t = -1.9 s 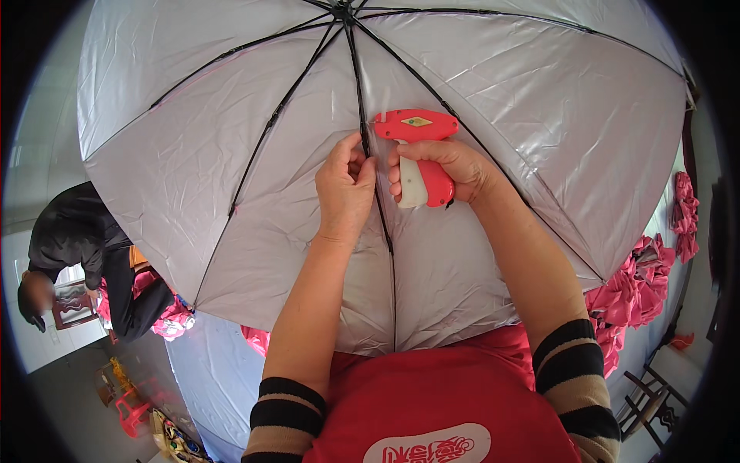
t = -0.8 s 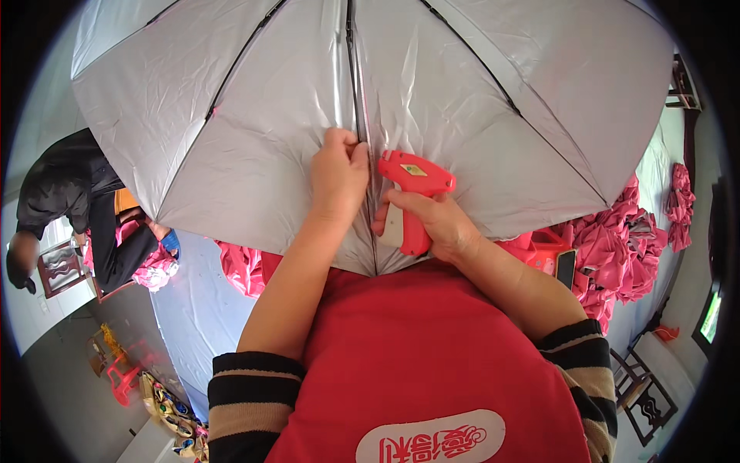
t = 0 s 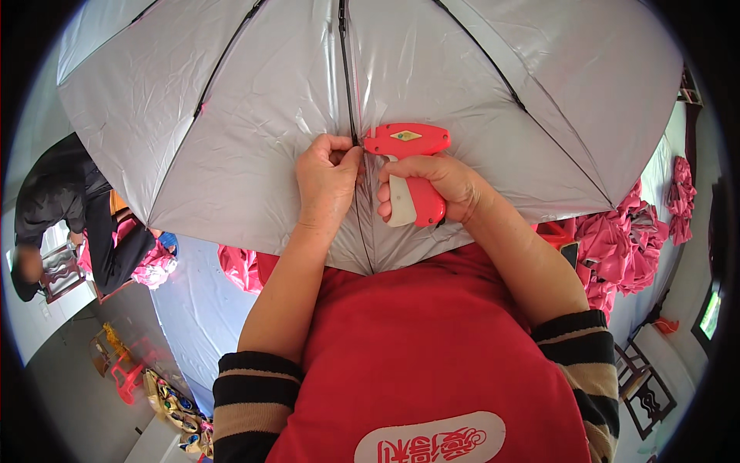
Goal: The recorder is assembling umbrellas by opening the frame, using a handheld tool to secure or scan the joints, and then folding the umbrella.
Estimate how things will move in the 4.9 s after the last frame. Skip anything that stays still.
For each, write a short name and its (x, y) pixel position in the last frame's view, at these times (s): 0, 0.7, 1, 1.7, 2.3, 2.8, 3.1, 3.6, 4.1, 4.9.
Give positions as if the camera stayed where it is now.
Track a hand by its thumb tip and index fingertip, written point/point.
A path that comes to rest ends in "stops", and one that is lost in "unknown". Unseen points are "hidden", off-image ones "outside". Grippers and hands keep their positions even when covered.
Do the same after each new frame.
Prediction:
pink umbrella with silver lining: (361, 95) (356, 46) (357, 17) (357, 11) (357, 11) (342, 21) (358, 75) (355, 87) (360, 96) (358, 106)
red and white tagging gun: (412, 164) (438, 134) (401, 89) (401, 54) (402, 52) (394, 51) (409, 191) (397, 187) stops
left hand: (358, 148)/(354, 148) (259, 142)/(233, 107) (314, 69)/(292, 41) (346, 73)/(339, 42) (345, 76)/(338, 46) (343, 80)/(335, 58) (354, 150)/(338, 144) (346, 161)/(342, 154) (341, 160)/(338, 155) (341, 162)/(335, 155)
right hand: (392, 165)/(385, 177) (408, 132)/(402, 138) (375, 87)/(373, 96) (379, 48)/(374, 53) (381, 45)/(372, 57) (372, 42)/(363, 57) (393, 180)/(381, 188) (375, 180)/(366, 184) (381, 181)/(372, 192) (374, 184)/(365, 193)

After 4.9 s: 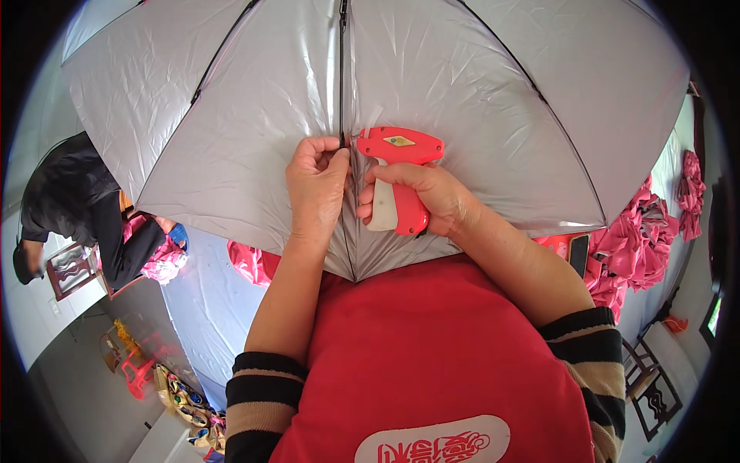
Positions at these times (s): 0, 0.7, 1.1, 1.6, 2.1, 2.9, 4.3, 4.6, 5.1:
pink umbrella with silver lining: (361, 95) (360, 96) (368, 82) (365, 22) outside outside (358, 80) (361, 85) (359, 87)
red and white tagging gun: (398, 172) (395, 172) (394, 170) (438, 131) (399, 37) (402, 36) (404, 165) (398, 167) (396, 170)
left hand: (345, 151)/(340, 145) (342, 150)/(337, 144) (345, 153)/(346, 149) (294, 95)/(270, 62) (355, 59)/(343, 31) (352, 63)/(345, 32) (350, 146)/(343, 142) (345, 145)/(339, 142) (342, 145)/(336, 142)
right hand: (378, 171)/(370, 181) (379, 167)/(366, 179) (365, 161)/(363, 174) (419, 114)/(410, 129) (374, 29)/(373, 36) (383, 33)/(378, 42) (384, 158)/(376, 165) (379, 163)/(371, 173) (376, 165)/(368, 174)

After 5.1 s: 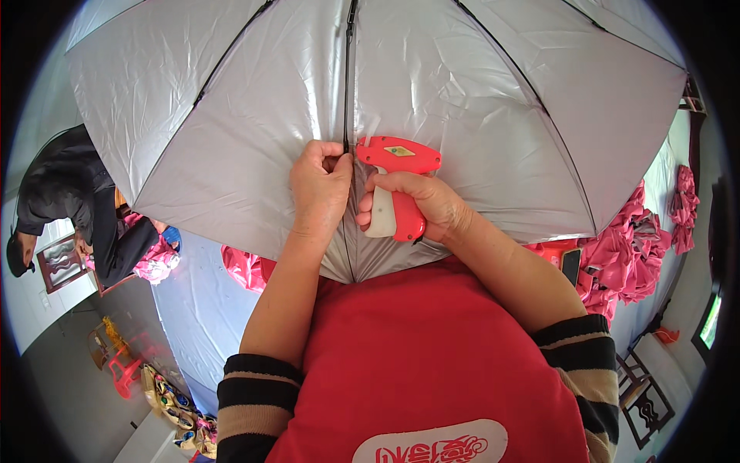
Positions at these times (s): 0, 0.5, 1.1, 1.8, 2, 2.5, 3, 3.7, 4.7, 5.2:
pink umbrella with silver lining: (364, 98) (381, 84) (377, 23) (351, 8) (350, 10) (349, 10) (344, 10) (365, 76) (360, 89) (364, 83)
red and white tagging gun: (398, 182) (392, 180) (433, 127) (402, 45) (403, 49) (405, 42) (403, 37) (421, 194) (408, 171) (402, 171)
left hand: (344, 155)/(339, 151) (344, 161)/(343, 154) (366, 74)/(342, 40) (359, 77)/(344, 39) (358, 78)/(343, 40) (358, 74)/(345, 36) (361, 74)/(347, 35) (362, 142)/(351, 142) (353, 151)/(349, 148) (351, 154)/(353, 152)
right hand: (379, 176)/(370, 185) (363, 176)/(361, 180) (412, 115)/(404, 129) (378, 36)/(374, 48) (379, 44)/(376, 54) (385, 40)/(382, 51) (374, 38)/(374, 51) (402, 188)/(394, 194) (391, 172)/(383, 180) (377, 165)/(373, 177)

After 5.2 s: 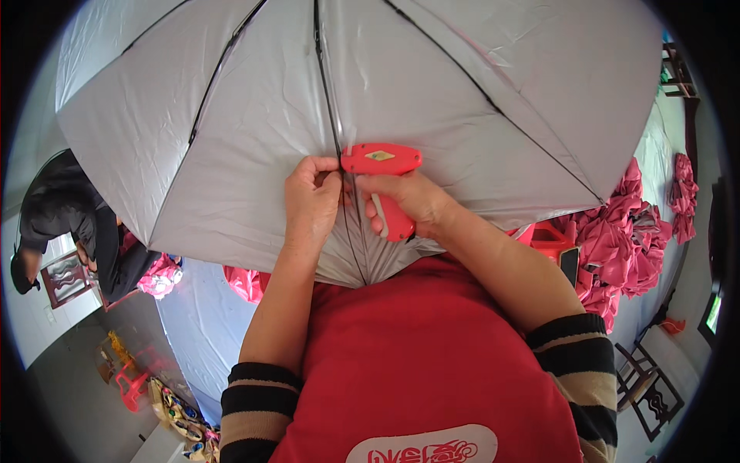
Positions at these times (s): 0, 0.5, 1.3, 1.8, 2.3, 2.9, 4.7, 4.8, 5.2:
pink umbrella with silver lining: (347, 98) (350, 60) (344, 24) (345, 22) (351, 85) (355, 92) (359, 32) (359, 33) (353, 20)
red and white tagging gun: (387, 184) (441, 145) (388, 67) (384, 59) (422, 119) (397, 194) (438, 157) (435, 156) (401, 58)
left hand: (339, 169)/(340, 167) (233, 133)/(209, 102) (340, 84)/(333, 60) (343, 85)/(337, 59) (348, 145)/(334, 140) (345, 165)/(342, 165) (361, 87)/(329, 47) (360, 86)/(329, 48) (356, 91)/(343, 55)
right hand: (362, 181)/(360, 192) (418, 132)/(409, 151) (367, 60)/(364, 71) (364, 55)/(357, 68) (404, 103)/(391, 120) (378, 184)/(372, 189) (416, 144)/(407, 151) (415, 142)/(408, 149) (378, 51)/(376, 58)

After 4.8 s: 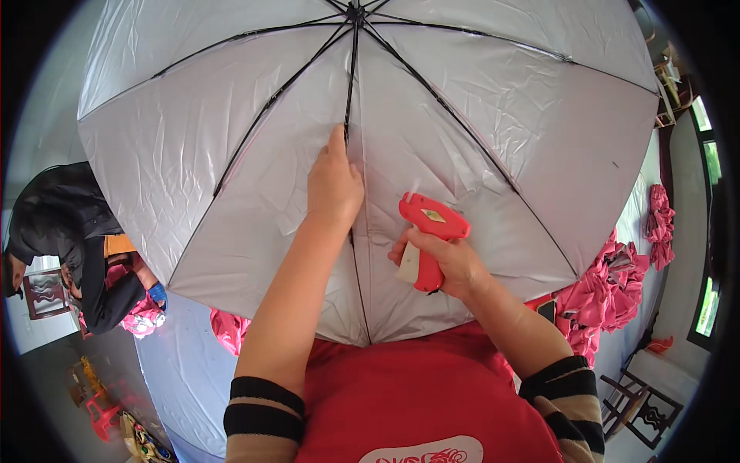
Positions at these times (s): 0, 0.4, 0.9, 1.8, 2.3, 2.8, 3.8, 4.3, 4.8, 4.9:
pink umbrella with silver lining: (364, 113) (360, 99) (360, 98) (360, 99) (358, 129) (360, 172) (358, 182) (366, 162) (357, 115) (357, 108)
red and white tagging gun: (428, 238) (403, 145) (402, 152) (401, 146) (419, 151) (401, 277) (393, 271) (395, 265) (420, 248) (416, 228)
left hand: (362, 167)/(336, 126) (357, 171)/(347, 133) (361, 171)/(350, 132) (361, 171)/(352, 131) (356, 196)/(349, 171) (353, 242)/(348, 240) (348, 246)/(347, 245) (327, 240)/(317, 229) (351, 166)/(328, 130) (354, 164)/(337, 130)
right hand: (411, 227)/(403, 231) (383, 138)/(379, 142) (384, 147)/(380, 151) (385, 139)/(377, 151) (400, 145)/(386, 157) (384, 274)/(378, 271) (374, 268)/(370, 273) (379, 256)/(375, 263) (406, 236)/(397, 249) (400, 216)/(393, 229)

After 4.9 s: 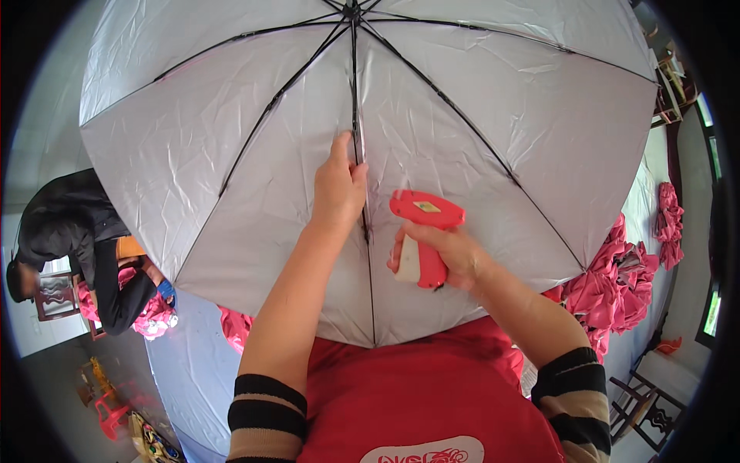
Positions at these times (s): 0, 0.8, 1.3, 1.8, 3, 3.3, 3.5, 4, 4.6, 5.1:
pink umbrella with silver lining: (364, 113) (392, 161) (361, 103) (355, 53) hidden hidden hidden hidden (674, 258) (658, 186)
red and white tagging gun: (424, 233) (619, 312) hidden hidden hidden hidden hidden hidden hidden hidden
left hand: (363, 169)/(346, 135) (379, 248)/(366, 210) (389, 264)/(368, 230) (406, 267)/(396, 238) (531, 406)/(545, 386) (530, 410)/(541, 393) (529, 425)/(538, 413) (437, 388)/(463, 390) (416, 350)/(437, 347) (427, 314)/(432, 299)
right hand: (409, 221)/(402, 234) (605, 315)/(605, 296) (506, 345)/(520, 341) (609, 284)/(603, 286) unknown

